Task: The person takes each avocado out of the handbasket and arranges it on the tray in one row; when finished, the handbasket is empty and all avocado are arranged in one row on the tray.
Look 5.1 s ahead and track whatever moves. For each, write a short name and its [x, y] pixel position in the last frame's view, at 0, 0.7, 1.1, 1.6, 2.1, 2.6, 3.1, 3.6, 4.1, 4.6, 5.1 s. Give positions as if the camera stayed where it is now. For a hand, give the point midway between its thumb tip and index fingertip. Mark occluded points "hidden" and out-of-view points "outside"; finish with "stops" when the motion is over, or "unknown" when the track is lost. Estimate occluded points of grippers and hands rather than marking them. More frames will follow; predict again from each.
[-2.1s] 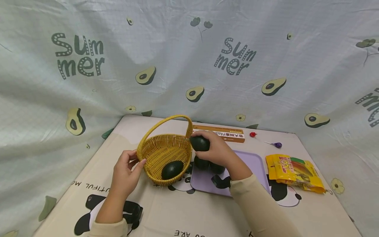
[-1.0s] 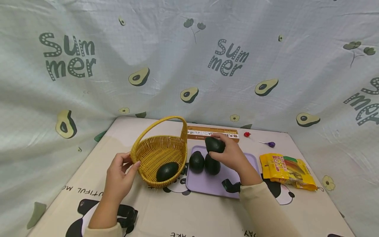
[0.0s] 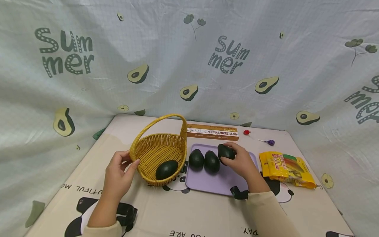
dark green avocado: [226, 153] [227, 159] [226, 163] stops
right hand: [219, 151] [221, 156] [221, 160] [222, 159] [223, 158] [223, 154] [217, 149] [203, 145] [190, 141] [180, 143] [175, 145]

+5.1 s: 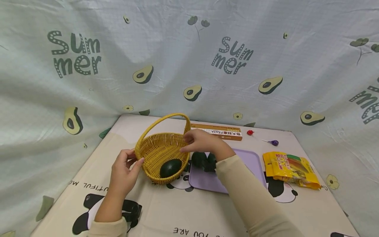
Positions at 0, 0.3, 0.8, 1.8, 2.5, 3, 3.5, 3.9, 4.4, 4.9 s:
dark green avocado: [171, 168] [171, 168] [171, 168] [171, 168] [169, 170] [167, 170] [165, 161] [166, 152] [170, 148] [180, 145]
right hand: [179, 144] [176, 146] [170, 150] [161, 163] [160, 171] [161, 172] [156, 162] [159, 153] [164, 148] [176, 145]

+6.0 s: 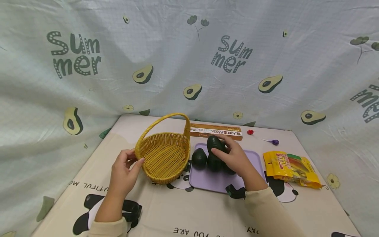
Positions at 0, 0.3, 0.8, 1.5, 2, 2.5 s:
dark green avocado: [216, 145] [228, 146] [245, 151] [247, 161] [246, 165] [247, 165]
right hand: [210, 142] [222, 141] [238, 147] [242, 158] [241, 162] [243, 161]

